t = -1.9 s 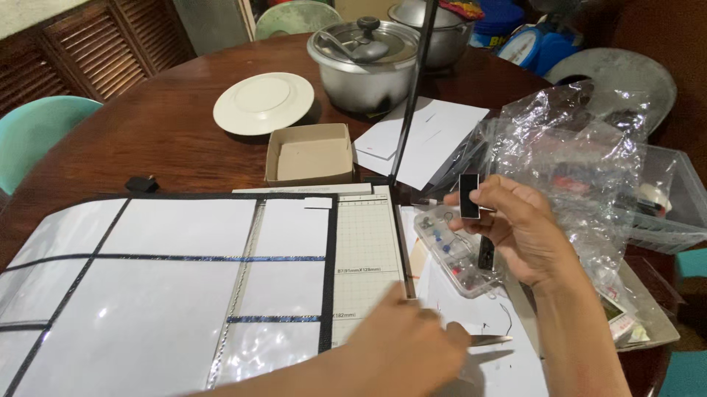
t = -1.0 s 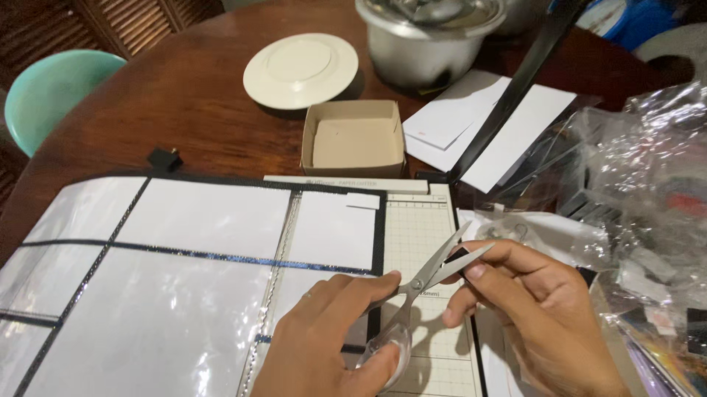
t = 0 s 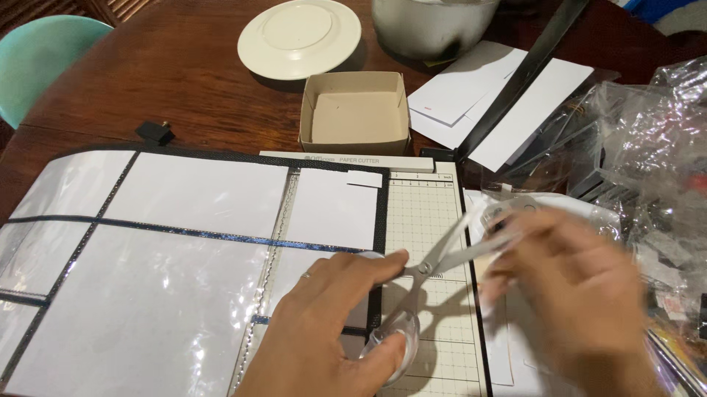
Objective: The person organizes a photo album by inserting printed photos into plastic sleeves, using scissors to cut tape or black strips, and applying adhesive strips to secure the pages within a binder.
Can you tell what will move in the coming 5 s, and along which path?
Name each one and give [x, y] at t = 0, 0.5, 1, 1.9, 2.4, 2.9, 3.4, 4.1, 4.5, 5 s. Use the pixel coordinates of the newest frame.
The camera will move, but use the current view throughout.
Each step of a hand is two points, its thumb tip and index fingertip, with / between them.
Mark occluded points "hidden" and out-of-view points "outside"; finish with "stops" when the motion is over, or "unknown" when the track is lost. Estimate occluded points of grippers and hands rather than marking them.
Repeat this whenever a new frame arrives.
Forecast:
scissors with clear handles: [423, 269] [421, 268] [392, 248] [425, 286] [426, 285] [428, 280] [432, 282] [434, 285] [441, 291] [408, 276]
small black adhesive strip: [491, 227] [513, 213] [497, 223] [498, 238] [489, 253] [491, 249] [510, 253] [508, 263] [514, 271] [512, 218]
left hand: [397, 339]/[396, 265] [397, 335]/[394, 258] [407, 331]/[384, 238] [408, 358]/[404, 273] [405, 353]/[407, 271] [394, 350]/[409, 266] [385, 352]/[414, 269] [386, 357]/[416, 270] [388, 353]/[415, 273] [387, 339]/[389, 252]
right hand: [514, 237]/[499, 227] [527, 221]/[502, 223] [499, 236]/[485, 222] [499, 245]/[478, 237] [498, 268]/[475, 260] [494, 266]/[479, 263] [496, 264]/[488, 263] [492, 270]/[475, 264] [497, 269]/[480, 266] [526, 210]/[489, 209]

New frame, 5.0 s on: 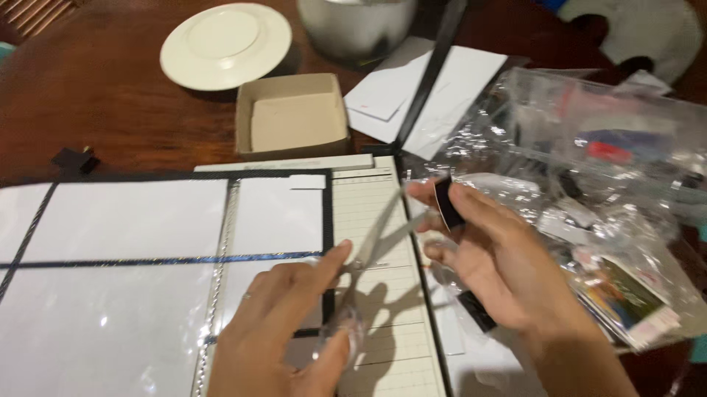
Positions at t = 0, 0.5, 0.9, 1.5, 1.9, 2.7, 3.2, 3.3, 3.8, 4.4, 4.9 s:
scissors with clear handles: [358, 268] [339, 247] [328, 246] [382, 263] [389, 270] [394, 270] [394, 275] [395, 274] [405, 283] stops
small black adhesive strip: [447, 203] [438, 216] [381, 283] [450, 228] [444, 244] [445, 246] [439, 258] [440, 256] [448, 264] [447, 267] [458, 256]
left hand: [344, 330]/[338, 248] [375, 323]/[338, 251] [343, 303]/[327, 257] [362, 349]/[365, 258] [371, 350]/[376, 257] [360, 352]/[375, 259] [357, 360]/[373, 262] [356, 357]/[372, 259] [357, 356]/[372, 268] [358, 360]/[372, 258] [362, 355]/[371, 267]
right hand: [458, 194]/[428, 197] [447, 214]/[441, 199] [391, 284]/[381, 264] [454, 239]/[436, 225] [440, 255]/[422, 247] [438, 252]/[422, 245] [428, 265]/[416, 252] [428, 264]/[416, 253] [436, 268]/[426, 258] [432, 268]/[425, 255] [433, 263]/[426, 248]

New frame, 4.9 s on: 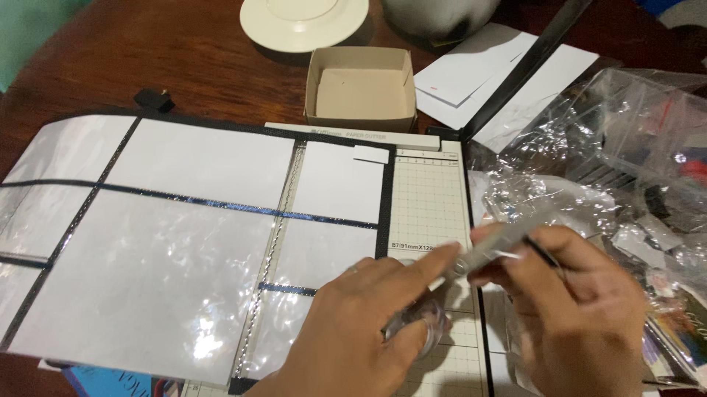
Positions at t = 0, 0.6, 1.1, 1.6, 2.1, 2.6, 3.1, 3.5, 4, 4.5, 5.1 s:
scissors with clear handles: [456, 270] [425, 265] outside [545, 393] [472, 381] stops
small black adhesive strip: [536, 250] [546, 199] [574, 184] [535, 184] outside outside [326, 394] outside outside outside outside
left hand: [423, 330]/[442, 246] [437, 325]/[403, 267] outside [524, 361]/[537, 353] [329, 350]/[338, 336] [329, 377]/[336, 338] [328, 373]/[334, 335] [327, 380]/[325, 356] outside/[308, 396] outside/[310, 396] outside/[312, 393]
right hand: [507, 254]/[499, 238] [596, 196]/[526, 186] [596, 179]/[559, 169] [536, 198]/[533, 165] [360, 383]/[347, 354] [351, 367]/[363, 339] [345, 380]/[356, 350] [349, 384]/[365, 373] outside/[358, 385] outside/[362, 392] outside/[365, 389]

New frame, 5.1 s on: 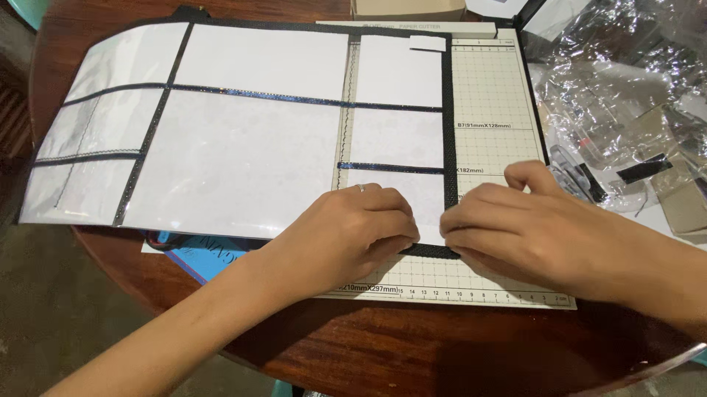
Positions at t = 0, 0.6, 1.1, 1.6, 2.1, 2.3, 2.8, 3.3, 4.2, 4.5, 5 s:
small black adhesive strip: [430, 237] [421, 231] [428, 233] [384, 289] stops
black-edged album page with plastic sleeves: [251, 132] [251, 132] [251, 132] [251, 132] [251, 132] [251, 132] [251, 132] [251, 132] [231, 155] stops
white backing paper scrap: hidden hidden [428, 232] [363, 213] [309, 196] [383, 269] [392, 288] [482, 179] hidden hidden hidden
left hand: [410, 248]/[408, 238] [413, 233]/[412, 205] [416, 243]/[405, 232] [403, 220]/[392, 222] [291, 185]/[290, 188] [370, 255]/[366, 256] [380, 276]/[406, 246] [469, 160]/[467, 151] [446, 84]/[446, 82] [440, 91]/[440, 90] [441, 94]/[434, 85]
right hand: [470, 265]/[448, 243] [439, 236]/[435, 219] [471, 254]/[450, 236] [484, 276]/[457, 249] [494, 279]/[456, 252] [501, 274]/[455, 254] [501, 282]/[458, 259] [507, 189]/[492, 161] [456, 162]/[460, 106] [451, 167]/[453, 115] [454, 166]/[450, 124]

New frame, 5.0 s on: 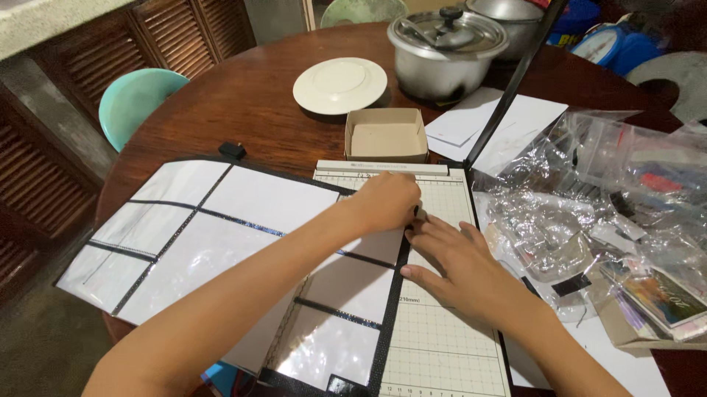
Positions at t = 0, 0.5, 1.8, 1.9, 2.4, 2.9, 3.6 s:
black-edged album page with plastic sleeves: [237, 254] [237, 254] [237, 254] [237, 254] [237, 254] [237, 254] [246, 273]
left hand: [409, 212]/[404, 205] [404, 210]/[399, 206] [385, 207]/[390, 194] [384, 208]/[387, 198] [383, 209]/[386, 201] [379, 186]/[387, 154] [63, 258]/[78, 266]
right hand: [408, 273]/[410, 238] [402, 273]/[414, 228] [442, 225]/[444, 204] [418, 228]/[421, 210] [406, 220]/[410, 210] [412, 208]/[418, 187] [387, 251]/[421, 269]

